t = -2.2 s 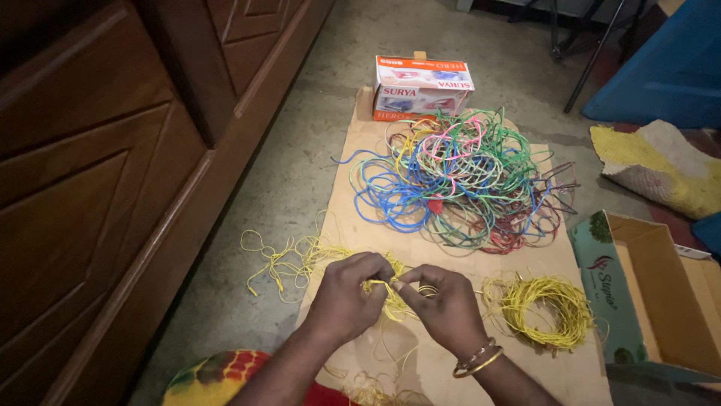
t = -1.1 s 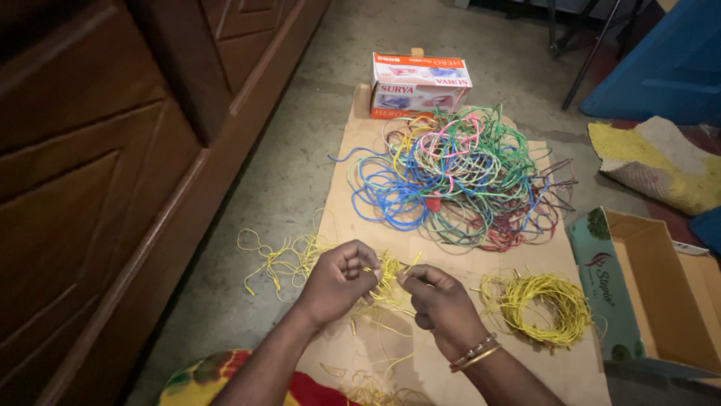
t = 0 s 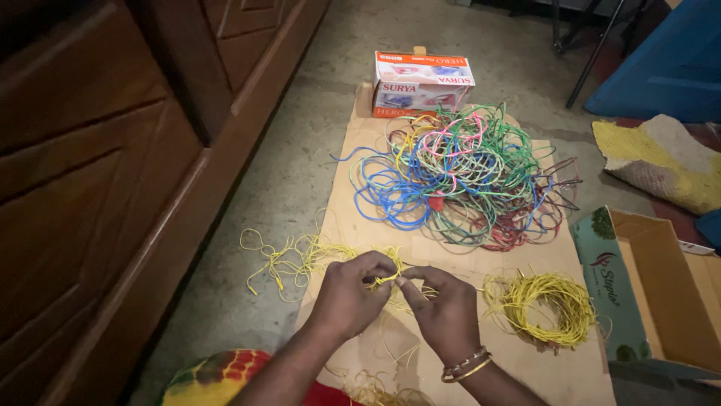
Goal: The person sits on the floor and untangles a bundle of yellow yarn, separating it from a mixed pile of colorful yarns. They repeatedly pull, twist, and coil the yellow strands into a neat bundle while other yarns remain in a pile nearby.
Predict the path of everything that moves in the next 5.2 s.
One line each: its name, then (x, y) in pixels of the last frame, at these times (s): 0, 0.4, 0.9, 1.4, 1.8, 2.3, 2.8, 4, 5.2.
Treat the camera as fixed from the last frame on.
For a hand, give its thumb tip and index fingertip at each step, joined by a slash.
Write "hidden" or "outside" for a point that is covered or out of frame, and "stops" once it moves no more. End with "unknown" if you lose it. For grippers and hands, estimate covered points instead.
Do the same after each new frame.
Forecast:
tangled yellow yarn bundle: (394, 282) (382, 273) (365, 273) (391, 271) (402, 272) (401, 271) (396, 271) (392, 279) (392, 287)
left hand: (391, 284)/(390, 269) (356, 263)/(357, 251) (335, 231)/(344, 253) (351, 245)/(388, 239) (401, 281)/(390, 266) (386, 262)/(386, 280) (391, 275)/(387, 265) (378, 290)/(386, 256) (379, 285)/(386, 290)
right hand: (399, 283)/(404, 275) (426, 273)/(439, 285) (422, 283)/(429, 272) (398, 290)/(409, 278) (405, 278)/(396, 282) (411, 276)/(408, 278) (405, 279)/(406, 283) (429, 264)/(421, 266) (417, 267)/(416, 280)

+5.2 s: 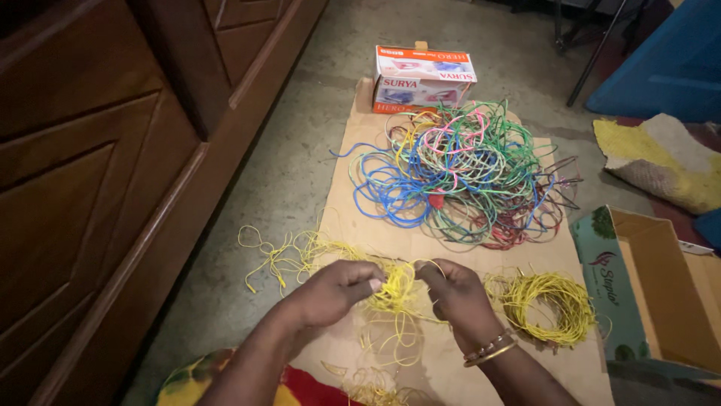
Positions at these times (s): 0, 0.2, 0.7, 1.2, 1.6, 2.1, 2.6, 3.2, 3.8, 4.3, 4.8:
tangled yellow yarn bundle: (394, 288) (394, 302) (325, 265) (351, 280) (382, 294) (379, 287) (384, 290) (389, 297) (395, 292) (392, 287) (393, 297)
left hand: (381, 285)/(388, 290) (382, 273)/(389, 287) (284, 210)/(277, 204) (337, 242)/(331, 239) (385, 279)/(393, 271) (361, 263)/(359, 250) (363, 252)/(357, 242) (378, 283)/(387, 272) (396, 288)/(389, 283) (386, 271)/(388, 276) (391, 287)/(387, 268)
right hand: (420, 268)/(418, 281) (421, 269)/(425, 287) (453, 300)/(462, 306) (495, 298)/(502, 297) (405, 286)/(403, 273) (412, 289)/(410, 286) (419, 284)/(412, 277) (406, 292)/(403, 283) (404, 289)/(409, 283) (418, 281)/(416, 279) (404, 291)/(409, 287)

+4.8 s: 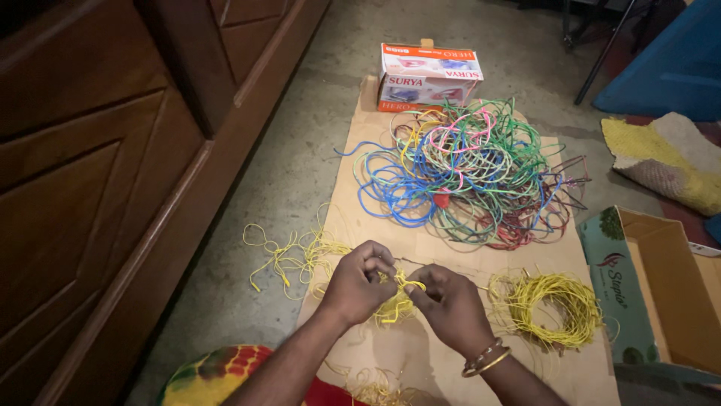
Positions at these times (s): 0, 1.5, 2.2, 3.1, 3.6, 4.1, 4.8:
left hand: (395, 286)/(391, 266) (396, 266)/(386, 275) (382, 245)/(372, 245) (405, 282)/(397, 272) (394, 274)/(397, 267) (401, 272)/(400, 271) (398, 269)/(396, 272)
right hand: (407, 290)/(412, 286) (407, 291)/(397, 299) (421, 280)/(418, 265) (422, 280)/(420, 266) (424, 277)/(414, 264) (418, 279)/(412, 273) (417, 281)/(411, 273)

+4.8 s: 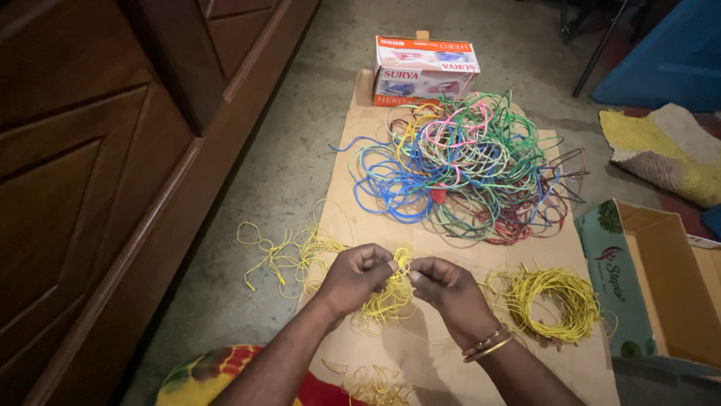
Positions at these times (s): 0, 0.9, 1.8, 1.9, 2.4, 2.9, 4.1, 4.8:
left hand: (394, 267)/(392, 271) (391, 272)/(390, 267) (400, 275)/(393, 269) (399, 276)/(391, 271) (395, 278)/(391, 265) (394, 284)/(404, 267) (399, 273)/(398, 267) (401, 275)/(402, 271)

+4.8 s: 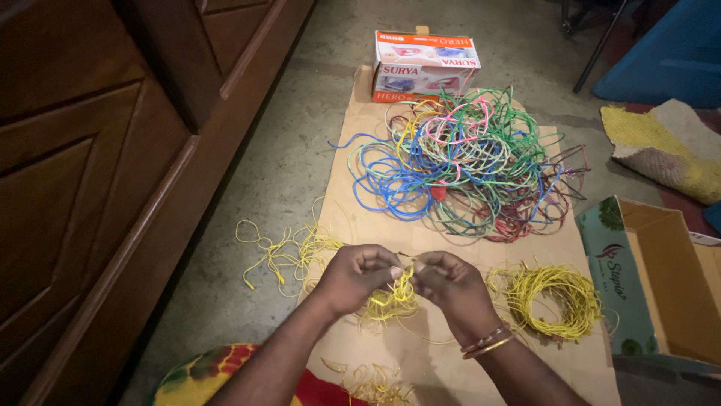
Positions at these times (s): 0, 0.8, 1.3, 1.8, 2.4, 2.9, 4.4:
left hand: (399, 272)/(400, 268) (385, 255)/(382, 241) (400, 269)/(397, 256) (387, 270)/(387, 263) (366, 241)/(366, 246) (394, 271)/(397, 246) (385, 261)/(382, 260)
right hand: (421, 269)/(416, 265) (404, 279)/(405, 273) (409, 279)/(412, 271) (405, 281)/(412, 267) (420, 268)/(428, 269) (426, 265)/(428, 258) (402, 280)/(405, 260)

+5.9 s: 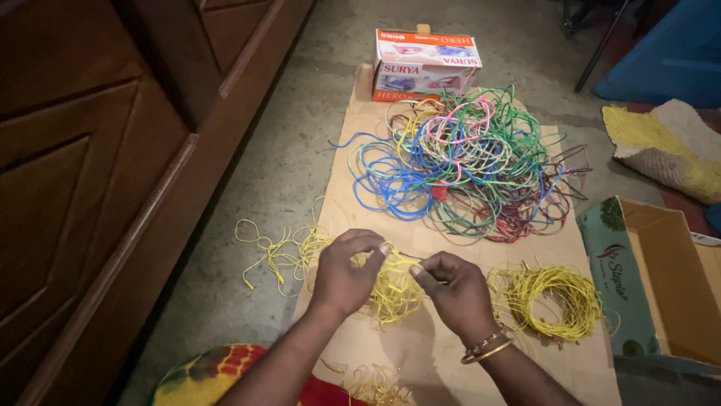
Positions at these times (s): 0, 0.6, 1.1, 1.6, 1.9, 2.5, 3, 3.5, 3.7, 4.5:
left hand: (383, 250)/(380, 248) (378, 244)/(363, 217) (388, 263)/(389, 259) (394, 268)/(397, 265) (387, 275)/(385, 245) (392, 271)/(398, 261) (389, 266)/(392, 264) (378, 249)/(380, 249) (374, 249)/(377, 247) (393, 275)/(391, 267)
right hand: (415, 271)/(419, 277) (433, 255)/(430, 260) (425, 264)/(425, 264) (427, 261)/(426, 266) (425, 267)/(425, 268) (416, 274)/(427, 266) (406, 278)/(420, 267) (423, 275)/(417, 259) (406, 284)/(402, 277) (415, 275)/(404, 274)

